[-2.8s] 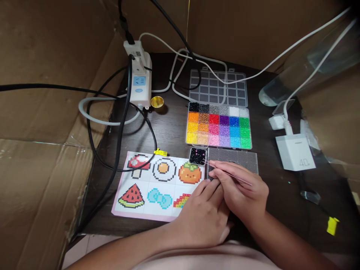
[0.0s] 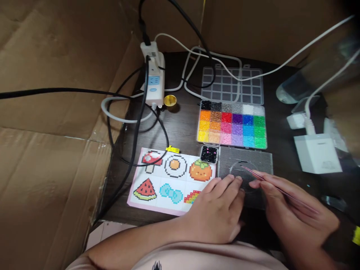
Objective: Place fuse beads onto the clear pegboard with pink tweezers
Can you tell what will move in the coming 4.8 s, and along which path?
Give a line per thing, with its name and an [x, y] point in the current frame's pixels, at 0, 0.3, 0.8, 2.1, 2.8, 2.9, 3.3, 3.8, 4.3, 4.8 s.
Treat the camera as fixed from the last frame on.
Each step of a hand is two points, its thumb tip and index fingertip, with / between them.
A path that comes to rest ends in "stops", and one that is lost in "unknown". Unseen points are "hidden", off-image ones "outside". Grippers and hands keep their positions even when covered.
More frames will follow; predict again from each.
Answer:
pink tweezers: [281, 189] [271, 183] [270, 178] [269, 180] [240, 173] [240, 173] [240, 173] [240, 174] [239, 173] [249, 177]
right hand: [259, 185]/[259, 178] [258, 180]/[260, 174] [257, 174]/[256, 167] [251, 175]/[252, 167] [228, 169]/[221, 166] [229, 169]/[222, 166] [229, 170]/[223, 166] [228, 171]/[222, 166] [228, 170]/[221, 165] [237, 175]/[234, 169]

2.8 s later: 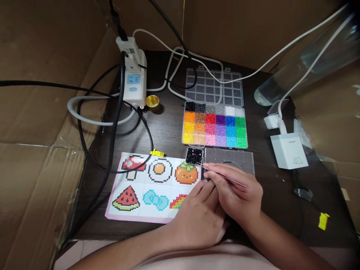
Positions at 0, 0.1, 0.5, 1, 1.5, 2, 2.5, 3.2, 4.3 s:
pink tweezers: [223, 175] [223, 176] [223, 176] [223, 176] [223, 176] [231, 179] [255, 179] [253, 177] [262, 179]
left hand: [231, 218]/[229, 195] [231, 218]/[230, 195] [231, 218]/[228, 195] [231, 218]/[228, 195] [231, 218]/[229, 196] [231, 218]/[231, 197] [229, 219]/[230, 191] [229, 219]/[230, 190] [232, 226]/[229, 194]
right hand: [212, 172]/[205, 170] [213, 172]/[206, 169] [214, 173]/[207, 169] [213, 174]/[206, 169] [212, 173]/[206, 168] [221, 178]/[217, 172] [243, 177]/[244, 171] [239, 174]/[236, 167] [249, 168]/[246, 170]

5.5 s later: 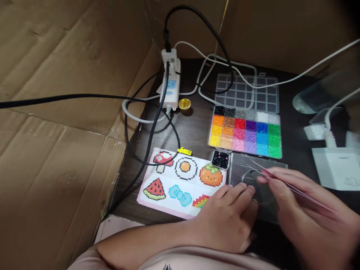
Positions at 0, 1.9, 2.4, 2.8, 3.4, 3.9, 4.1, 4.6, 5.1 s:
pink tweezers: [292, 190] [267, 182] [280, 190] [290, 197] [285, 192] [286, 192] [286, 192] [279, 188] [257, 180]
right hand: [268, 180]/[268, 176] [251, 180]/[253, 172] unknown

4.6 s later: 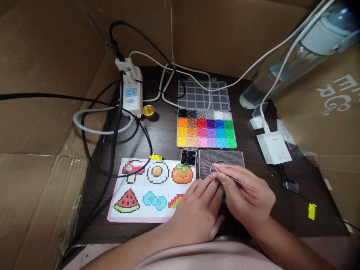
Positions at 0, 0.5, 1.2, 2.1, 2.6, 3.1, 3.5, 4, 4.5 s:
pink tweezers: [229, 176] [214, 173] [213, 172] [215, 174] [226, 179] [243, 180] [240, 179] stops
right hand: [220, 176]/[216, 172] [207, 171]/[201, 169] [206, 170]/[200, 167] [207, 173]/[200, 170] [217, 178]/[213, 174] [234, 178]/[232, 174] [232, 178]/[229, 173] [231, 176]/[227, 171] [228, 178]/[227, 172]

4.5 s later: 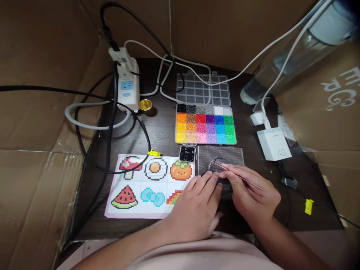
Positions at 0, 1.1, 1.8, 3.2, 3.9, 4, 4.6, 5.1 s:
pink tweezers: [237, 175] [212, 167] [214, 167] [241, 174] stops
right hand: [227, 174]/[225, 168] [205, 164]/[199, 162] [207, 165]/[202, 161] [233, 171]/[230, 166] stops

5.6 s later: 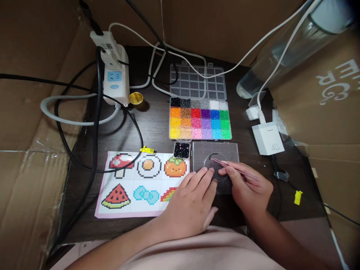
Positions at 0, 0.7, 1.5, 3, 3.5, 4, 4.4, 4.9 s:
pink tweezers: [236, 170] [242, 175] [236, 169] [237, 174] [234, 173] [222, 169] [211, 166] [209, 169]
right hand: [227, 167]/[224, 163] [233, 171]/[232, 162] [229, 163]/[225, 159] [229, 175]/[229, 165] [235, 174]/[232, 168] unknown

